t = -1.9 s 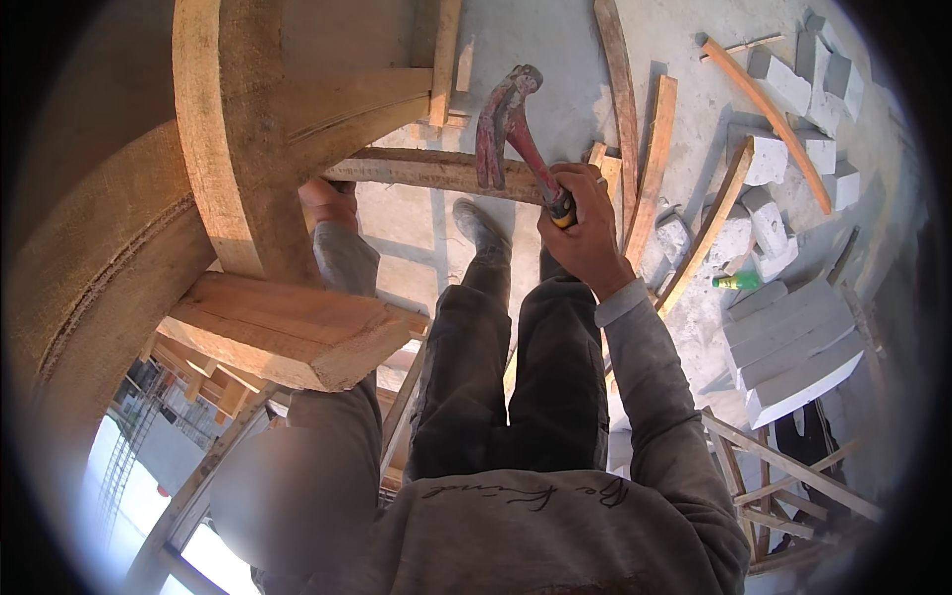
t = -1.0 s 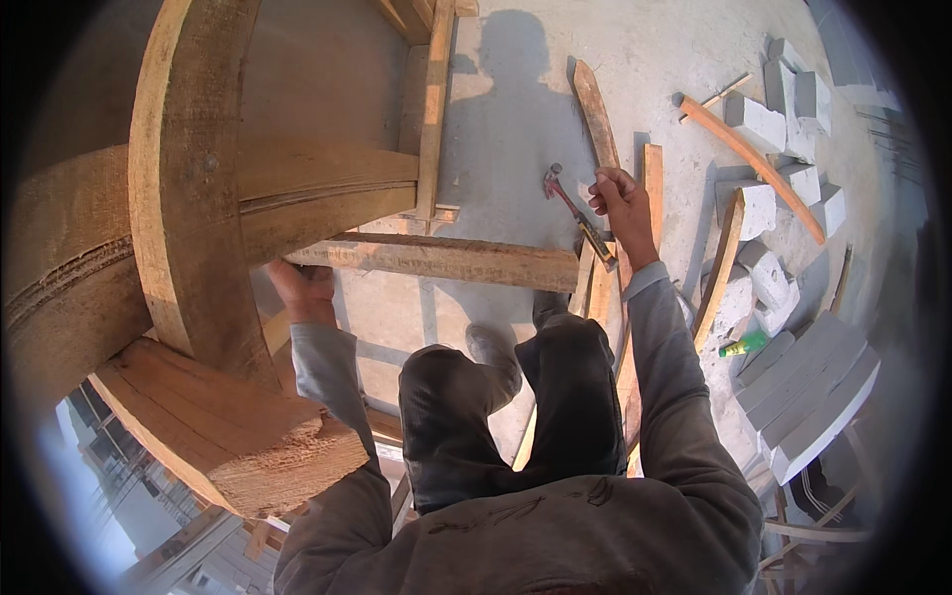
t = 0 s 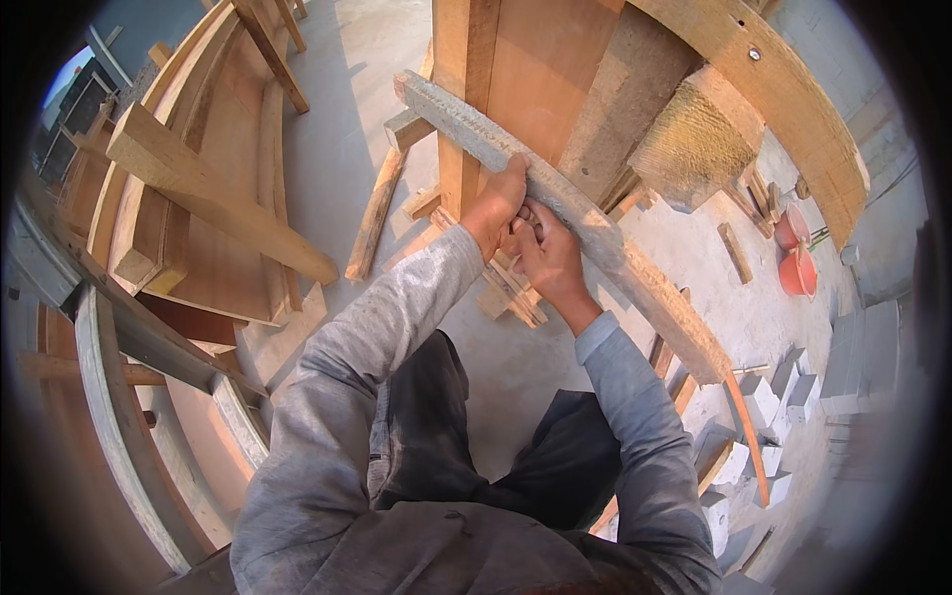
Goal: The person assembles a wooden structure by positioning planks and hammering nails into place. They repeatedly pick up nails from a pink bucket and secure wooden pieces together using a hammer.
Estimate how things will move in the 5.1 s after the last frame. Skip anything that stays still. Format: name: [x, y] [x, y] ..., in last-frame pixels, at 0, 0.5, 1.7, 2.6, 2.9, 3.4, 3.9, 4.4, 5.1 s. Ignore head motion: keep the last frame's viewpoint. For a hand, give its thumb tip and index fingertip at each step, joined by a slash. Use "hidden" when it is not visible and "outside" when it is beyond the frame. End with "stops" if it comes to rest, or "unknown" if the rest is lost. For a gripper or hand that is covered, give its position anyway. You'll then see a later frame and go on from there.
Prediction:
weathered grey wooden plank: [558, 193] [559, 200] [575, 211] [535, 207] [535, 213] [505, 229] [516, 223] [524, 231] [474, 188]
long steel nail: [527, 222] hidden [596, 282] [538, 286] [516, 281] [520, 268] [524, 256] [528, 245] [582, 248]
left hand: [520, 157]/[535, 187] [517, 158]/[529, 176] [526, 150]/[537, 173] [499, 167]/[505, 169] [493, 164]/[506, 175] [470, 187]/[482, 194] [484, 186]/[491, 193] [489, 186]/[501, 197] [468, 158]/[463, 155]
right hand: [518, 222]/[518, 202] [510, 213]/[508, 205] [601, 299]/[597, 298] [534, 298]/[535, 287] [512, 297]/[515, 276] [515, 248]/[507, 250] [510, 238]/[503, 239] [529, 252]/[525, 253] [580, 256]/[571, 248]

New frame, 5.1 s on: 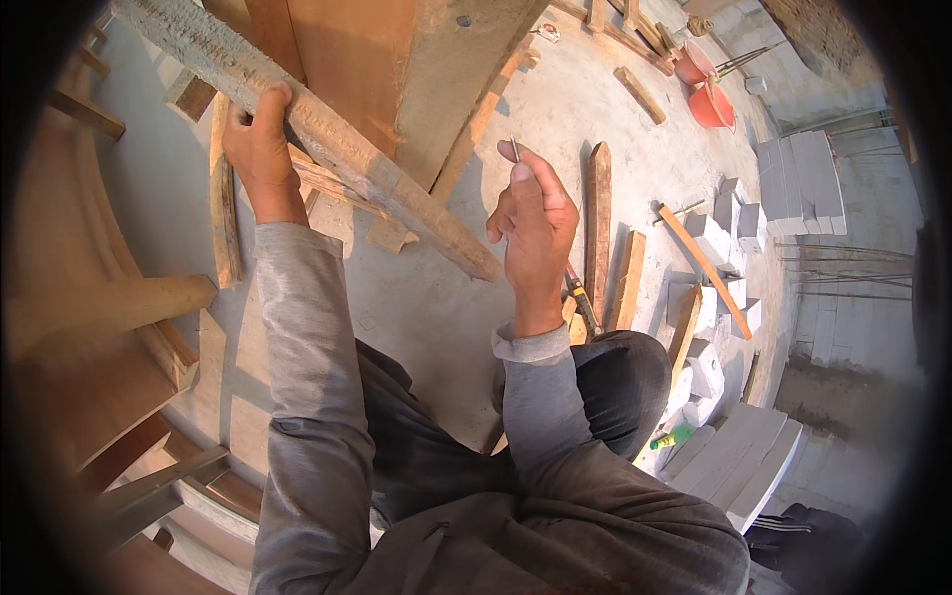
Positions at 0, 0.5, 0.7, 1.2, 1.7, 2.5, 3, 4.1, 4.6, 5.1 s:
weathered grey wooden plank: [305, 119] [337, 97] [343, 87] [364, 82] [363, 124] [656, 156] [654, 155] [625, 53] [634, 4] outside
long steel nail: [515, 152] [538, 73] [522, 86] [536, 79] [596, 112] [680, 205] [645, 182] hidden hidden [800, 139]
left hand: [276, 80]/[272, 80] [310, 57]/[304, 61] [326, 51]/[321, 54] [351, 51]/[348, 47] [341, 97]/[334, 79] [634, 216]/[613, 150] [643, 154]/[624, 149] [621, 145]/[541, 121] [754, 84]/[718, 56] [818, 129]/[780, 127]
right hand: [516, 167]/[494, 156] [544, 86]/[531, 89] [535, 105]/[522, 107] [547, 96]/[539, 96] [599, 126]/[583, 118] [671, 213]/[675, 197] [640, 176]/[648, 168] [661, 44]/[627, 31] [630, 1]/outside [652, 1]/[610, 6]

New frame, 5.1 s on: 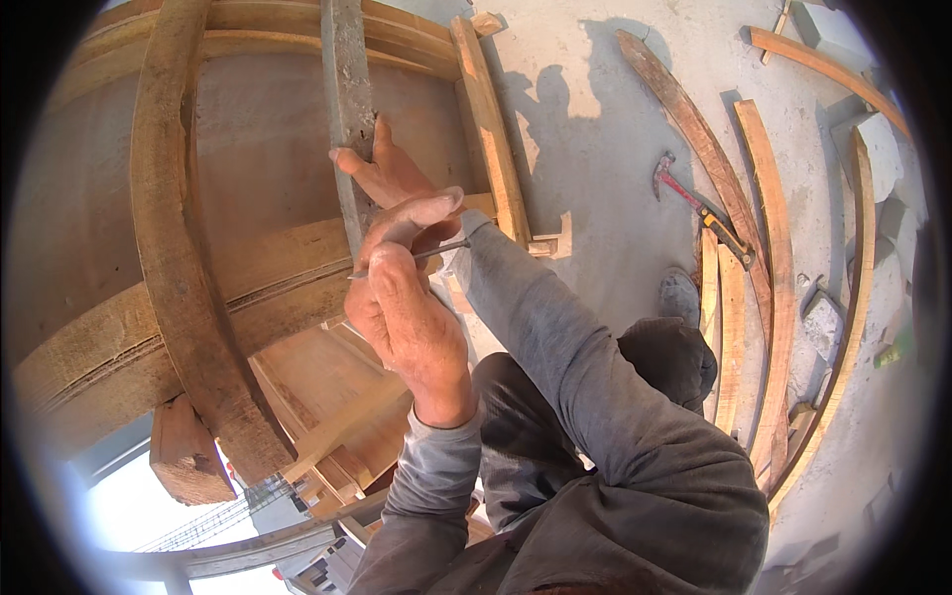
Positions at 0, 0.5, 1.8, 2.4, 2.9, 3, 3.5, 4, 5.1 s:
red claw hammer: [702, 210] [702, 210] [476, 257] [453, 301] [445, 306] [438, 306] [471, 305] [507, 326] [564, 353]
weathered grey wooden plank: [351, 126] [366, 86] [386, 105] [389, 98] [378, 103] [370, 103] [378, 94] [382, 100] [518, 129]
left hand: [369, 265]/[437, 215] [438, 67]/[424, 74] [415, 132]/[413, 127] [424, 126]/[423, 120] [411, 125]/[409, 119] [402, 125]/[401, 119] [419, 116]/[422, 109] [439, 132]/[426, 130] [589, 161]/[574, 159]
right hand: [341, 160]/[370, 138] [370, 141]/[382, 130] [473, 250]/[489, 260] [428, 287]/[441, 285] [422, 295]/[432, 292] [415, 298]/[425, 293] [445, 292]/[467, 292] [479, 307]/[495, 305] [529, 351]/[557, 325]

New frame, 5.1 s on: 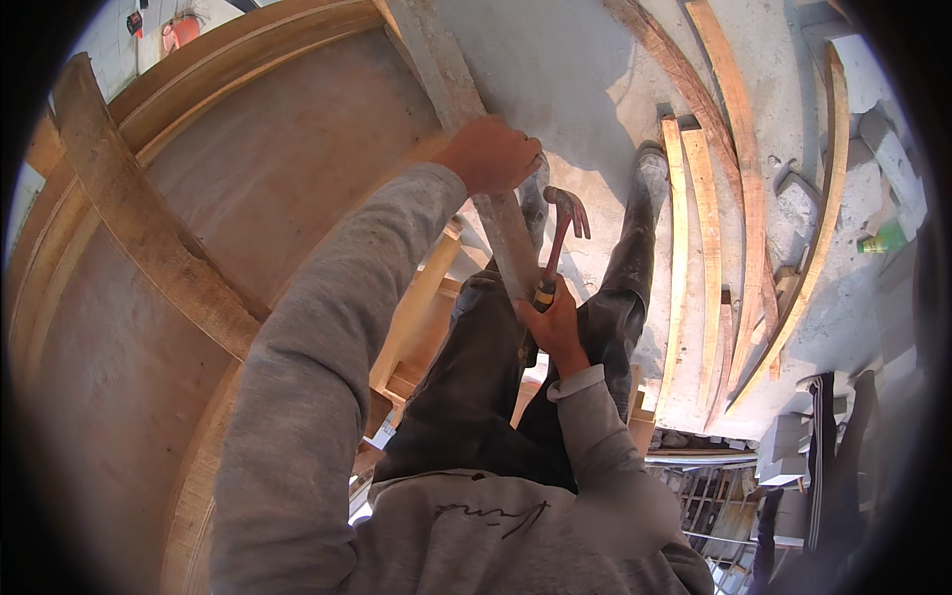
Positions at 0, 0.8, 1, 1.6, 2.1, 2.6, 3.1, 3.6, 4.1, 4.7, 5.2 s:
red claw hammer: [550, 271] [601, 269] [604, 270] [593, 256] [590, 271] [577, 312] [539, 277] [407, 191] [420, 197] [433, 207] [436, 193]
weathered grey wooden plank: [473, 134] [571, 162] [571, 161] [563, 167] [560, 155] [528, 224] [486, 256] [381, 198] [418, 245] [426, 253] [433, 241]
left hand: [537, 157]/[525, 151] [581, 227]/[555, 226] [590, 231]/[560, 225] [574, 222]/[549, 215] [571, 238]/[556, 230] [539, 343]/[535, 325] [502, 379]/[503, 363] [464, 292]/[447, 283] [458, 284]/[445, 278] [468, 287]/[453, 281] [475, 282]/[462, 280]
right hand: [520, 300]/[536, 274] [569, 284]/[580, 279] [571, 282]/[580, 277] [562, 275]/[575, 266] [559, 295]/[577, 275] [543, 332]/[549, 320] [516, 290]/[525, 281] [393, 226]/[396, 196] [396, 210]/[396, 198] [415, 216]/[418, 207] [421, 210]/[418, 195]

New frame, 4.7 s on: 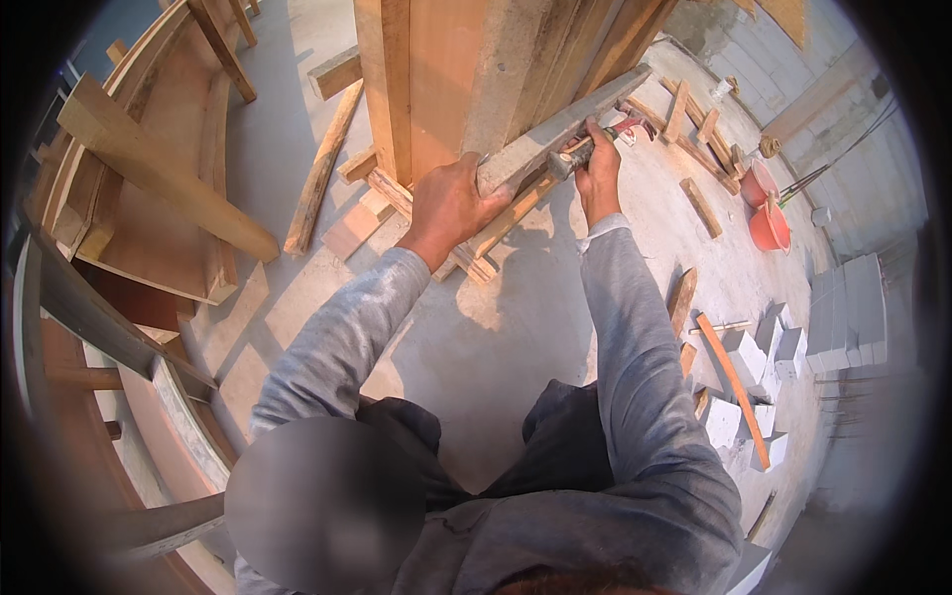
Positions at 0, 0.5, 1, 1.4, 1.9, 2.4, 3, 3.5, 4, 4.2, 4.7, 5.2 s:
red claw hammer: [602, 138] [612, 143] [619, 137] [612, 134] [622, 132] [622, 131] [630, 128] [623, 124] [620, 123] [619, 129] [639, 228] [625, 216]
weathered grey wooden plank: [565, 123] [579, 134] [584, 133] [574, 132] [604, 125] [587, 121] [586, 121] [579, 118] [569, 120] [570, 120] [594, 127] [595, 130]
long steel nail: hidden hidden hidden hidden hidden hidden [601, 164] [593, 160] [586, 151] stops
left hand: [503, 193]/[474, 173] [517, 203]/[487, 186] [530, 193]/[501, 175] [526, 190]/[500, 172] [565, 154]/[573, 153] [613, 185]/[625, 173] [606, 147]/[612, 155] [594, 141]/[603, 148] [590, 140]/[597, 144] stops
right hand: [589, 119]/[585, 125] [590, 127]/[589, 126] [606, 120]/[599, 120] [596, 119]/[589, 119] [606, 117]/[597, 115] [602, 124]/[596, 124] [607, 125]/[603, 127] [599, 124]/[600, 124] [596, 124]/[598, 122] [599, 130]/[599, 129] [629, 235]/[616, 232] [620, 225]/[609, 235]

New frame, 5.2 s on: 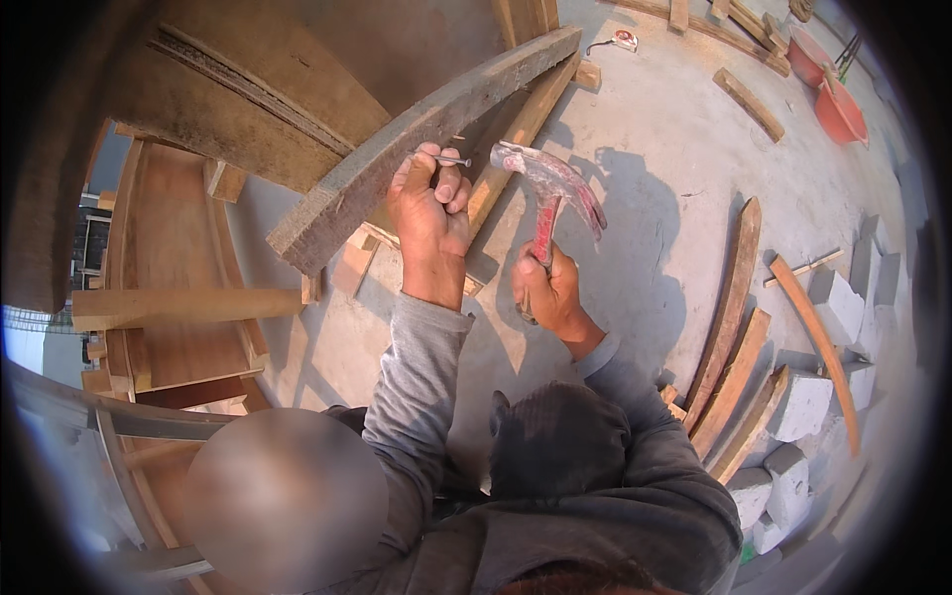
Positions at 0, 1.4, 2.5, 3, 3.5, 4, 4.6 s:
red claw hammer: [544, 231] [511, 102] [491, 100] [507, 154] [520, 246] [629, 297] [585, 261]
weathered grey wooden plank: [424, 131] [436, 97] [414, 100] [401, 111] [418, 112] [424, 114] [399, 116]
left hand: [425, 148]/[431, 147] [314, 243]/[290, 226] [342, 253]/[325, 247] [344, 244]/[332, 240] [357, 240]/[348, 224] [360, 235]/[349, 226] [348, 239]/[338, 231]
right hand: [528, 254]/[523, 268] [472, 84]/[486, 89] [452, 83]/[467, 82] [476, 155]/[475, 151] [505, 288]/[502, 279] [570, 284]/[556, 279] [533, 274]/[532, 275]

